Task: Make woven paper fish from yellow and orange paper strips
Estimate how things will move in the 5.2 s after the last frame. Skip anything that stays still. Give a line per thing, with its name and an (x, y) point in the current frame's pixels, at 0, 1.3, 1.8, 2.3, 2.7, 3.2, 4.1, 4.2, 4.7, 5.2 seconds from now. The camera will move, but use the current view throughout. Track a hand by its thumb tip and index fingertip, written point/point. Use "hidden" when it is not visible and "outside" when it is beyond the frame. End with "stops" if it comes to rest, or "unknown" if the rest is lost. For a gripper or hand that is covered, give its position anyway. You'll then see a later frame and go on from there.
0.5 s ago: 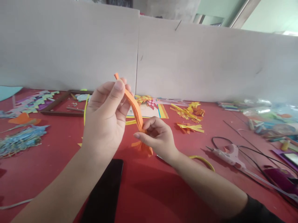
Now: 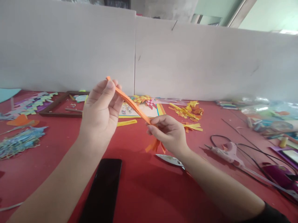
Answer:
bundle of long orange paper strips: (138, 110) (145, 137) (144, 138) (144, 140) (146, 141) (149, 139) stops
left hand: (117, 82)/(113, 83) (120, 133)/(122, 135) (113, 135)/(115, 137) (117, 140)/(122, 133) (137, 145)/(135, 132) (144, 141)/(147, 135) stops
right hand: (150, 127)/(153, 125) (171, 139)/(169, 140) (175, 141)/(172, 143) (173, 141)/(170, 140) (173, 142)/(169, 140) (172, 140)/(167, 138) (167, 148)/(163, 135) (166, 152)/(163, 135) (170, 142)/(167, 139) (168, 146)/(168, 145)

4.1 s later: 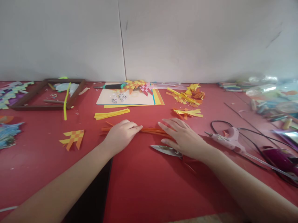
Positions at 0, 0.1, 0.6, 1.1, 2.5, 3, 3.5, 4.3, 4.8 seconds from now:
bundle of long orange paper strips: (143, 130) (143, 130) (144, 131) (144, 130) (144, 130) (143, 130) (142, 129) (143, 120) (141, 122)
left hand: (137, 130)/(142, 126) (136, 131)/(142, 126) (137, 131)/(142, 127) (137, 131)/(142, 127) (137, 131)/(140, 129) (136, 131)/(140, 128) (131, 129)/(134, 128) (112, 117)/(114, 115) (110, 118)/(112, 117)
right hand: (163, 139)/(159, 124) (162, 142)/(159, 125) (167, 132)/(163, 128) (164, 136)/(164, 134) (165, 131)/(162, 129) (170, 130)/(168, 131) (175, 128)/(173, 131) (180, 123)/(178, 125) (176, 126)/(176, 128)

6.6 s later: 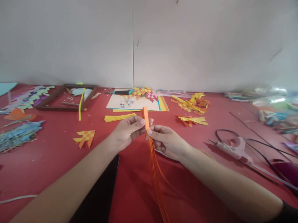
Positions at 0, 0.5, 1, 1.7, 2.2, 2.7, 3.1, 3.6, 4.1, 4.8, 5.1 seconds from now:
bundle of long orange paper strips: (154, 164) (149, 164) (148, 165) (142, 168) stops
left hand: (146, 121)/(145, 122) (146, 122)/(143, 122) (145, 121)/(142, 122) (151, 128)/(146, 126) (150, 125)/(147, 125) stops
right hand: (147, 131)/(150, 135) (145, 132)/(150, 136) (144, 132)/(150, 138) (155, 119)/(150, 114) (154, 121)/(150, 115) (151, 126)/(148, 113) (156, 120)/(151, 115) (154, 122)/(150, 119) (153, 124)/(148, 116) (155, 128)/(147, 115) (160, 132)/(147, 117)

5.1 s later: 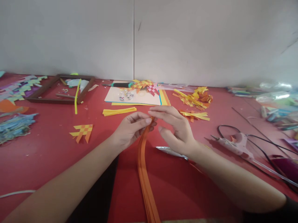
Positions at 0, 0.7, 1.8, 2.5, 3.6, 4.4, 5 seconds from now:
bundle of long orange paper strips: (142, 166) (139, 167) (143, 167) (149, 145) (154, 116) (148, 127) (147, 126)
left hand: (151, 119)/(148, 120) (151, 122)/(148, 123) (149, 118)/(145, 120) (128, 101)/(129, 101) (127, 96)/(128, 88) (122, 125)/(125, 124) (119, 125)/(121, 123)
right hand: (163, 127)/(149, 111) (156, 122)/(154, 123) (160, 124)/(150, 110) (142, 132)/(140, 137) (173, 131)/(171, 132) (177, 128)/(172, 129) (181, 127)/(175, 125)

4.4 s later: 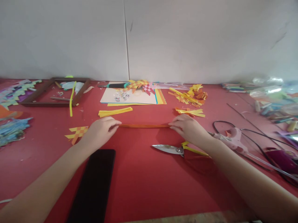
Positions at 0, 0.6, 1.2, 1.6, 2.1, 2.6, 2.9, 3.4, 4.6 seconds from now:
bundle of long orange paper strips: (143, 126) (143, 125) (139, 126) (155, 125) (142, 124) (143, 123) (143, 125) (153, 120) (157, 116)
left hand: (117, 125)/(121, 125) (115, 125)/(116, 124) (116, 125)/(118, 125) (115, 124)/(118, 125) (115, 124)/(117, 125) (113, 124)/(116, 124) (112, 124)/(115, 124) (132, 133)/(127, 127) (146, 138)/(146, 132)
right hand: (172, 125)/(168, 126) (176, 124)/(171, 122) (144, 129)/(138, 120) (129, 127)/(123, 120) (155, 123)/(152, 123) (176, 122)/(169, 122) (176, 123)/(173, 124) (178, 113)/(174, 106) (179, 101)/(174, 102)

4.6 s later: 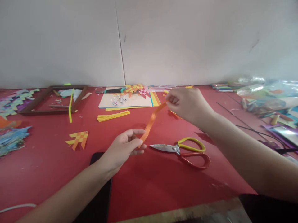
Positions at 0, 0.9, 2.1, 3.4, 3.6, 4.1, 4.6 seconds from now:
bundle of long orange paper strips: (153, 118) (141, 123) (137, 127) stops
left hand: (143, 139)/(143, 132) (146, 136)/(140, 138) (148, 139)/(145, 140) (148, 139)/(144, 141) (149, 140)/(145, 141) (148, 138)/(148, 142) (148, 139)/(145, 139)
right hand: (171, 103)/(167, 104) (151, 138)/(147, 140) (147, 147)/(148, 144) (150, 145)/(149, 143) stops

